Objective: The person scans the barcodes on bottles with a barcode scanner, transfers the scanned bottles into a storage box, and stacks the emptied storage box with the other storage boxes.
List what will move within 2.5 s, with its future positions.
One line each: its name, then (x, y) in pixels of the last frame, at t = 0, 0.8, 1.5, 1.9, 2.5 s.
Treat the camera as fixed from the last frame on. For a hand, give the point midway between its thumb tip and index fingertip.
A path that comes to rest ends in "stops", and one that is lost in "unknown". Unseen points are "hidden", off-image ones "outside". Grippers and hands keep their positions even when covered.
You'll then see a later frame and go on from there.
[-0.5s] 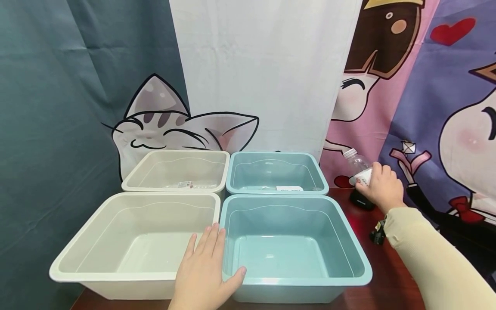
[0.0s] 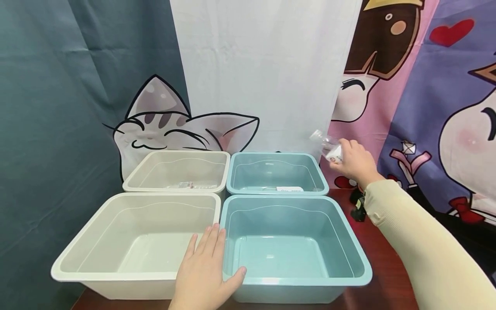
clear plastic bottle with white label: (332, 150) (278, 161) (267, 184) stops
left hand: (232, 250) (232, 250) (232, 250) (236, 256) (236, 262)
right hand: (337, 154) (283, 163) (285, 164) (315, 164) (349, 212)

